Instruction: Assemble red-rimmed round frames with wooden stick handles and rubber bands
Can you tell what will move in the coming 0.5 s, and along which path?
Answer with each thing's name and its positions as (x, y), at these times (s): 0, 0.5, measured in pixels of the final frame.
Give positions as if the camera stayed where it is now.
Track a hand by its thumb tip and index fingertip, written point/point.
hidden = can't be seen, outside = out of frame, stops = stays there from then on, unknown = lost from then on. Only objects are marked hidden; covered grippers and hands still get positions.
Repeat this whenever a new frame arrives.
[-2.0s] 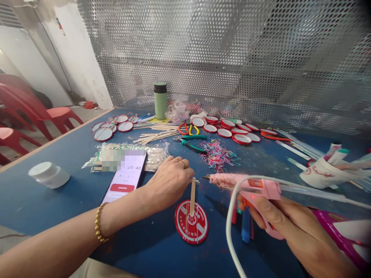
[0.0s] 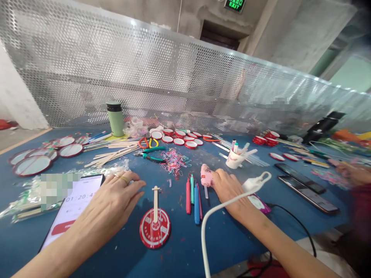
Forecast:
right hand: (216, 181)/(215, 184) (221, 193)/(217, 185)

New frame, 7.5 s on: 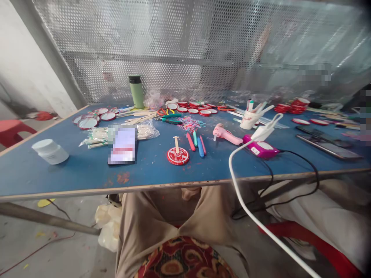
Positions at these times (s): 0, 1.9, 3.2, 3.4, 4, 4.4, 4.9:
red-rimmed round lid frame: (177, 156) (177, 156) (177, 156) (177, 156) (177, 156) (183, 155) (179, 140)
wooden stick handle with colored stripes: (177, 144) (177, 144) (177, 144) (177, 144) (177, 144) (180, 137) (184, 125)

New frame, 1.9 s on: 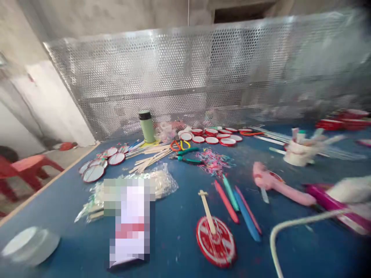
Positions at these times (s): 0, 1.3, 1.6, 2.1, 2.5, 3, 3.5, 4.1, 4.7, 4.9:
red-rimmed round lid frame: (216, 241) (216, 241) (216, 241) (216, 241) (217, 237) (216, 234) (215, 247) (214, 239) (196, 217) (195, 222)
wooden stick handle with colored stripes: (208, 212) (208, 212) (208, 212) (208, 212) (211, 206) (216, 197) (206, 189) (204, 194) (191, 184) (189, 186)

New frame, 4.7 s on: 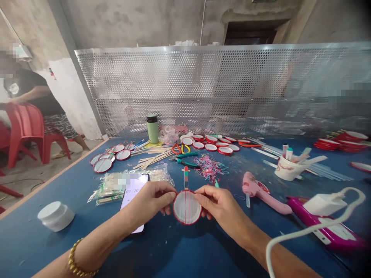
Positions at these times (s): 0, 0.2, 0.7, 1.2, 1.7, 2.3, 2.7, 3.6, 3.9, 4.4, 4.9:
red-rimmed round lid frame: (187, 207) (185, 210) (189, 221) (188, 234) (192, 251) (183, 218) (182, 244) (182, 244) (180, 245) stops
wooden stick handle with colored stripes: (186, 180) (184, 182) (190, 189) (195, 202) (207, 214) (207, 233) (204, 235) (196, 225) stops
left hand: (181, 196)/(179, 202) (180, 198)/(180, 204) (184, 207)/(183, 214) (186, 215)/(183, 222) (189, 227)/(186, 236) (182, 198)/(180, 208) (188, 218)/(184, 230) (188, 223)/(188, 229) (186, 221)/(188, 231) (185, 218)/(184, 233) (194, 230)/(189, 235)
right hand: (193, 193)/(191, 200) (192, 196)/(190, 204) (192, 195)/(190, 200) (200, 189)/(198, 196) (202, 184)/(196, 187) (214, 203)/(208, 208) (210, 225)/(208, 232) (203, 217)/(200, 226) (200, 218)/(198, 225) (201, 219)/(197, 226) (203, 219)/(198, 226)

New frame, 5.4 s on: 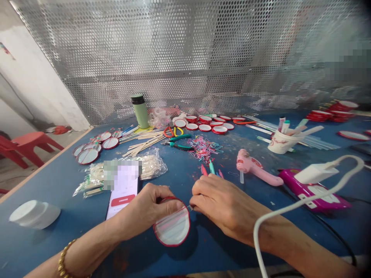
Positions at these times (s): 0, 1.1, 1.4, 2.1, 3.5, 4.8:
red-rimmed round lid frame: (172, 222) (178, 216) (178, 217) (171, 208) (186, 218) (187, 219)
wooden stick handle with colored stripes: (190, 208) (188, 198) (184, 196) hidden (186, 192) (185, 188)
left hand: (185, 203)/(175, 217) (179, 197)/(178, 201) (175, 198)/(174, 198) (167, 191)/(166, 194) (178, 199)/(177, 201) (186, 191)/(178, 195)
right hand: (198, 202)/(194, 209) (191, 194)/(192, 200) (190, 190)/(191, 195) (186, 190)/(185, 192) (204, 215)/(202, 215) (180, 237)/(194, 214)

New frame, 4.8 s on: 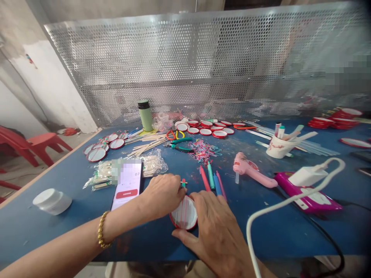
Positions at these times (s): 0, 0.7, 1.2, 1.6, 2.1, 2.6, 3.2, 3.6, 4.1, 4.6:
red-rimmed round lid frame: (184, 212) (185, 210) (184, 210) (184, 209) (185, 209) (184, 207) (184, 207) (181, 206) (179, 205) (178, 206)
left hand: (184, 188)/(177, 192) (183, 180)/(178, 185) (190, 186)/(182, 184) (185, 184)/(180, 184) (185, 183)/(178, 191) (184, 185)/(182, 193) (187, 189)/(186, 195) (185, 192)/(185, 192) (182, 195)/(184, 192) (181, 196)/(182, 193)
right hand: (176, 228)/(190, 207) (181, 222)/(191, 202) (179, 225)/(192, 204) (180, 223)/(193, 206) (180, 220)/(191, 204) (180, 219)/(190, 199) (181, 214)/(188, 196) (179, 213)/(187, 194) (177, 212)/(184, 194) (176, 214)/(182, 192)

